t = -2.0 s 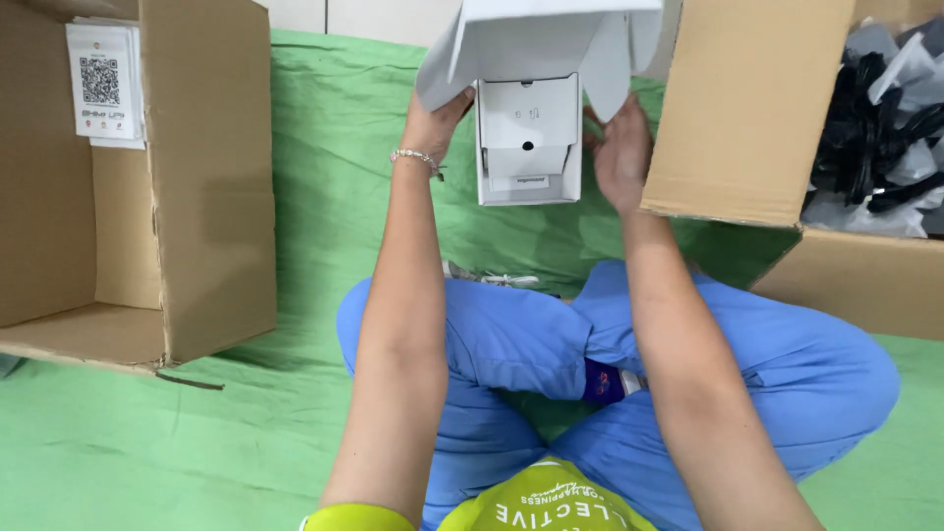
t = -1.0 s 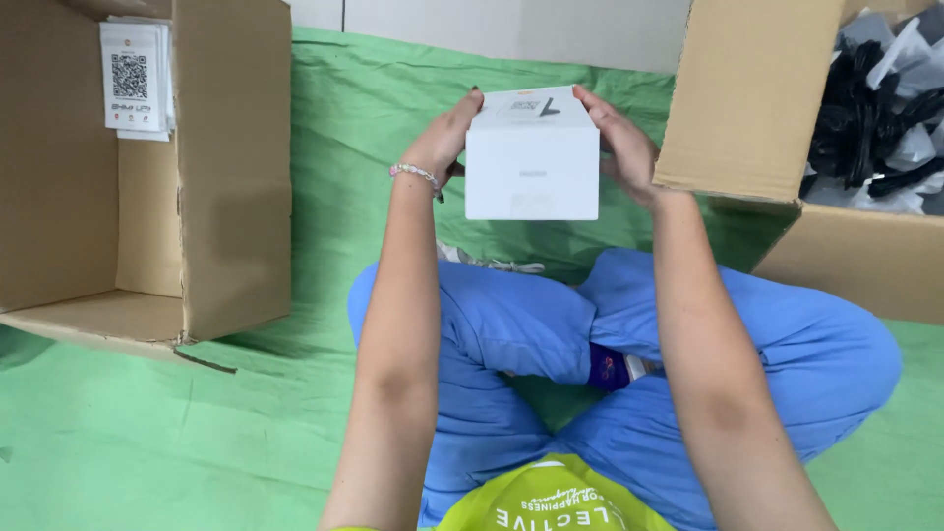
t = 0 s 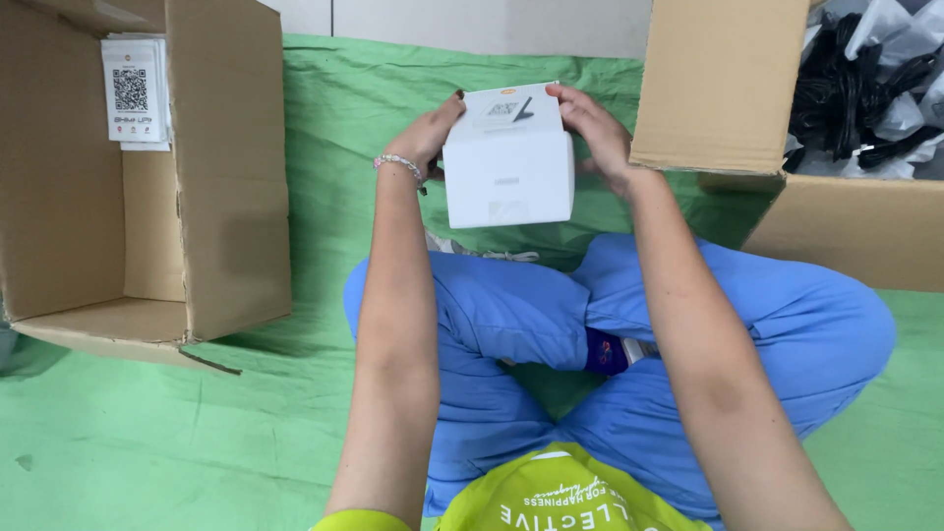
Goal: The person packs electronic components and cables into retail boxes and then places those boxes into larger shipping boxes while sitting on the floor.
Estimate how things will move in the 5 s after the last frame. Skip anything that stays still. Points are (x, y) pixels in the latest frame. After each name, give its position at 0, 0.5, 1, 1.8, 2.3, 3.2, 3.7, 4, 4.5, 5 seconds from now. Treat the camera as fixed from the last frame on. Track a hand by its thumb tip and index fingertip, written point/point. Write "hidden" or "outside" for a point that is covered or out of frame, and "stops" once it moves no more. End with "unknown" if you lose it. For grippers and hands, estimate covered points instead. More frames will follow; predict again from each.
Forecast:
white retail box with QR device picture: (509, 155) (511, 135) (514, 117) (511, 110) (508, 113) outside outside outside hidden hidden
left hand: (463, 102)/(465, 103) (475, 107)/(465, 141) (499, 137)/(469, 145) (484, 131)/(456, 71) (482, 100)/(469, 63) outside outside (815, 154)/(837, 109) (588, 142)/(588, 83) (561, 122)/(575, 89)
right hand: (563, 107)/(549, 90) (544, 134)/(575, 89) (538, 169)/(554, 146) (554, 147)/(573, 112) (563, 111)/(578, 66) outside outside (838, 141)/(846, 115) (586, 179)/(579, 123) (555, 166)/(556, 122)

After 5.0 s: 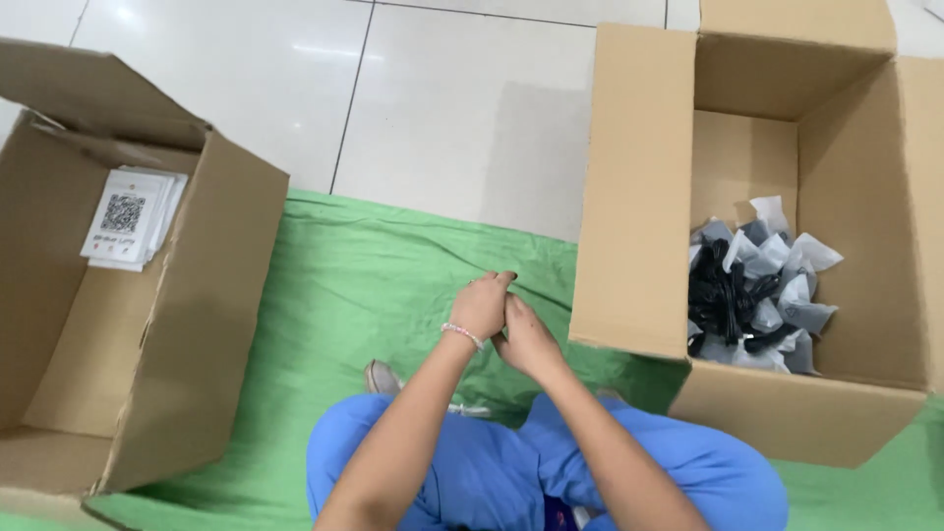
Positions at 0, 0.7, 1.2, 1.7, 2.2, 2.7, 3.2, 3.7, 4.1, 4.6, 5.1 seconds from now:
white retail box with QR device picture: hidden hidden hidden hidden hidden hidden (261, 303) (261, 303) (270, 284) (457, 301) (502, 321)
left hand: (500, 296)/(511, 273) (495, 302)/(498, 264) (503, 291)/(510, 272) (491, 266)/(499, 257) (508, 274)/(509, 264) (511, 278)/(505, 253) (509, 289)/(508, 269) (403, 278)/(386, 253) (255, 272)/(220, 275) (438, 303)/(418, 284) (482, 343)/(457, 306)
right hand: (495, 332)/(497, 297) (493, 336)/(499, 282) (495, 325)/(494, 277) (487, 327)/(484, 315) (504, 306)/(513, 264) (502, 310)/(499, 263) (491, 331)/(491, 281) (395, 305)/(406, 267) (300, 313)/(321, 284) (501, 315)/(512, 290) (544, 330)/(536, 330)

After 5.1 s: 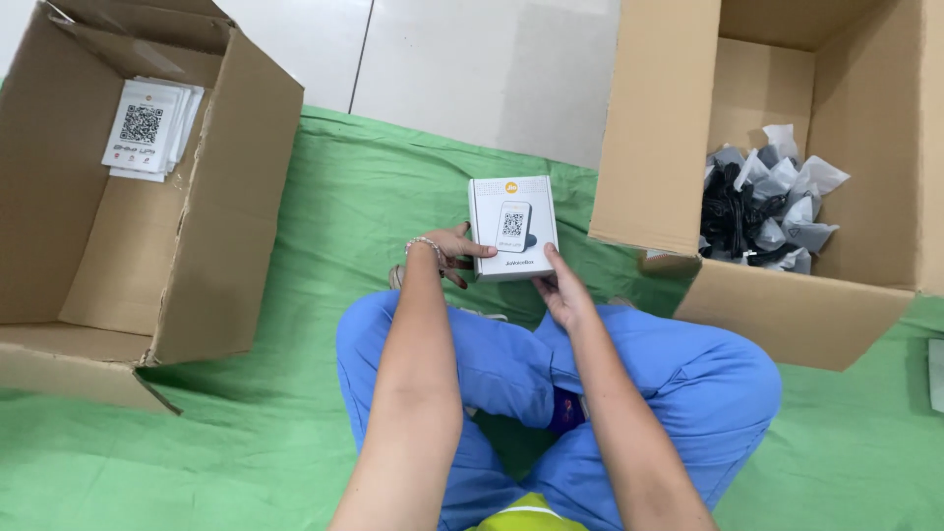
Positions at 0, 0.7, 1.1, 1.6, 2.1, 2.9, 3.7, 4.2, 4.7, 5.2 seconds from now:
white retail box with QR device picture: (513, 229) (524, 230) (528, 229) (535, 214) (529, 211) (524, 208) (530, 212) (514, 210) stops
white folded cardboard insert: hidden hidden hidden hidden hidden (529, 214) (529, 206) (412, 206) (370, 209) (370, 209)
wrapped power adapter with black cable: hidden hidden hidden hidden hidden hidden hidden (502, 213) (491, 215) (711, 219)
left hand: (493, 252)/(468, 227) (487, 214)/(477, 195) (483, 214)/(474, 191) (510, 256)/(521, 240) (508, 226)/(510, 217) (513, 244)/(535, 184) (515, 234)/(529, 155) (424, 208)/(392, 137) (471, 239)/(481, 205) (722, 172)/(735, 156)
right hand: (550, 247)/(541, 251) (567, 244)/(550, 251) (579, 287)/(591, 262) (563, 275)/(570, 265) (534, 288)/(528, 247) (534, 289)/(528, 256) (533, 288)/(526, 258) (506, 225)/(518, 206) (500, 225)/(502, 218) (689, 235)/(708, 208)

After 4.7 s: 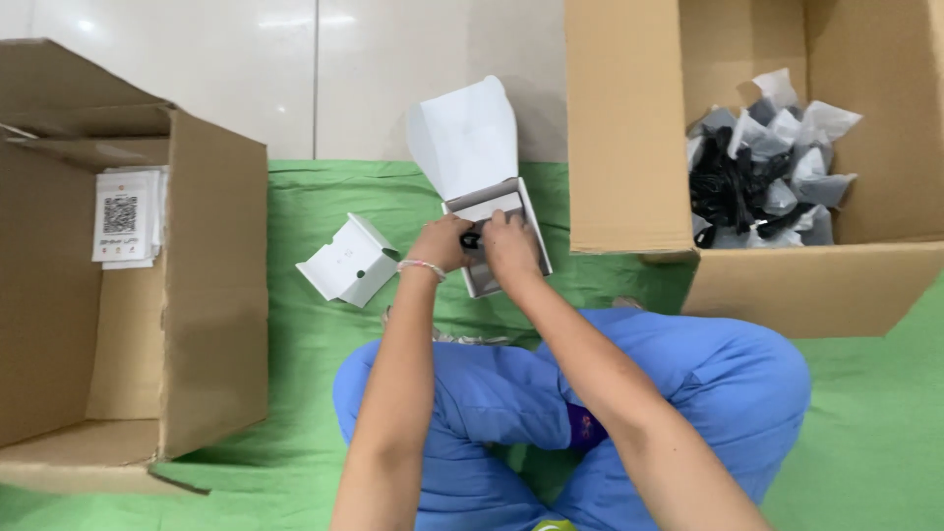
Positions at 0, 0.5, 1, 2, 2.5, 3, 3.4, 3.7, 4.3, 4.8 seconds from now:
white folded cardboard insert: (350, 263) (350, 263) (350, 263) (329, 265) (484, 221) (493, 225) (495, 220) (496, 224) (494, 230) (488, 226)
wrapped power adapter with black cable: (484, 235) (697, 229) (759, 218) hidden hidden hidden hidden hidden hidden hidden
left hand: (468, 263)/(472, 226) (700, 175)/(713, 151) (829, 163)/(835, 111) (372, 283)/(307, 233) (478, 264)/(456, 185) (457, 225)/(436, 179) (460, 216)/(450, 192) (460, 217)/(453, 193) (461, 222)/(454, 192) (450, 208)/(398, 178)
right hand: (495, 243)/(496, 235) (676, 250)/(691, 218) (737, 225)/(722, 195) (486, 291)/(479, 272) (520, 224)/(525, 181) (537, 227)/(535, 201) (539, 234)/(535, 200) (535, 240)/(533, 211) (530, 241)/(531, 206) (539, 239)/(512, 185)

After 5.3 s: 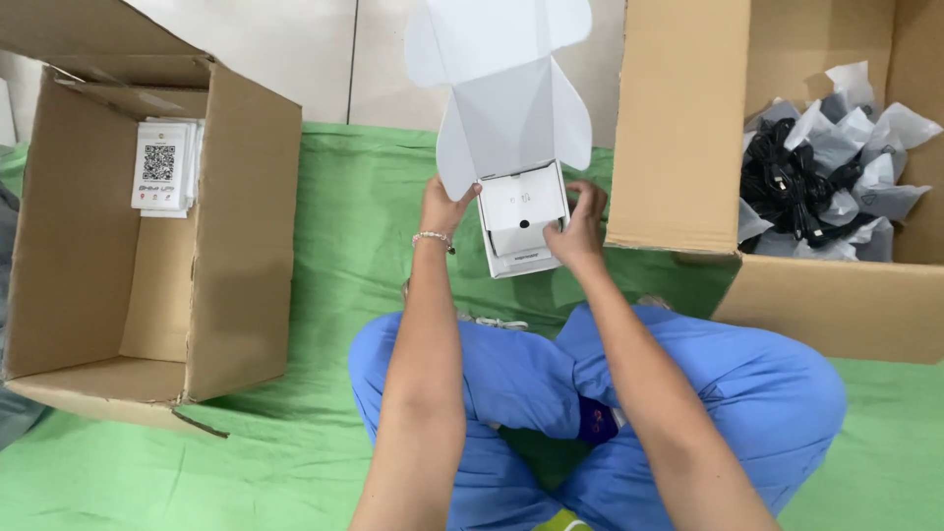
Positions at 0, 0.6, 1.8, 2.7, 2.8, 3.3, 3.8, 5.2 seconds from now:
white retail box with QR device picture: (524, 215) (534, 216) (535, 231) (531, 195) (533, 198) (527, 197) (525, 191) outside
left hand: (480, 188)/(470, 176) (470, 194)/(477, 182) (510, 222)/(458, 185) (517, 248)/(497, 207) (514, 253)/(500, 214) (517, 254)/(501, 216) (510, 254)/(483, 199) outside
right hand: (556, 220)/(574, 180) (577, 196)/(578, 183) (649, 244)/(657, 221) (553, 241)/(568, 221) (555, 244)/(568, 224) (558, 238)/(569, 218) (548, 242)/(575, 207) outside

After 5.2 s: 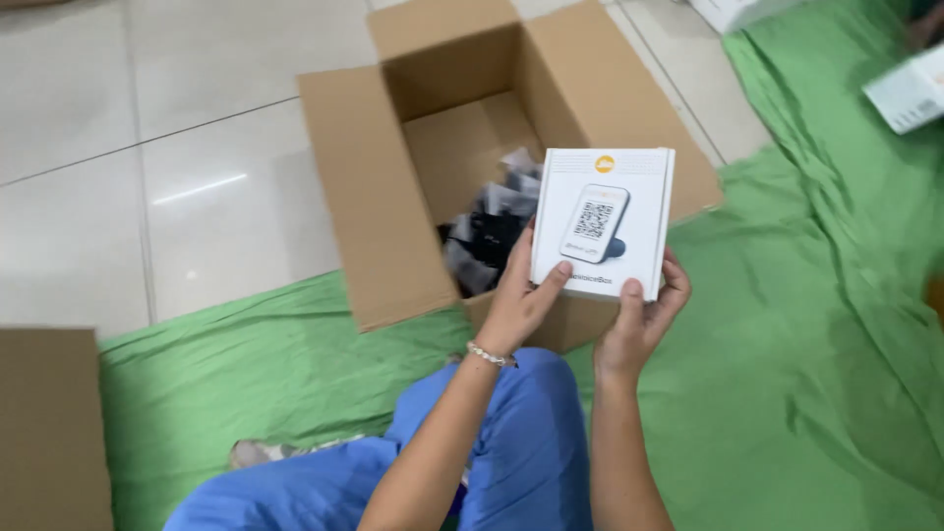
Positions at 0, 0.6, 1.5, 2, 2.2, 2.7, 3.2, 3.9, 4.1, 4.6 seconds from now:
white retail box with QR device picture: (602, 223) (811, 267) (811, 267) (811, 267) (811, 267) (811, 267) (811, 267) hidden hidden hidden
left hand: (569, 264)/(542, 216) (719, 344)/(726, 314) (461, 254)/(415, 230) (434, 280)/(418, 248) (387, 323)/(371, 288) (343, 315)/(339, 299) (344, 314)/(324, 283) (338, 306)/(329, 289) stops
right hand: (625, 281)/(659, 261) (799, 336)/(817, 335) (450, 310)/(435, 242) (420, 306)/(396, 266) (378, 338)/(348, 301) (327, 350)/(303, 303) (340, 338)/(302, 298) (339, 322)/(303, 298) (341, 316)/(303, 297) (331, 312)/(311, 299)

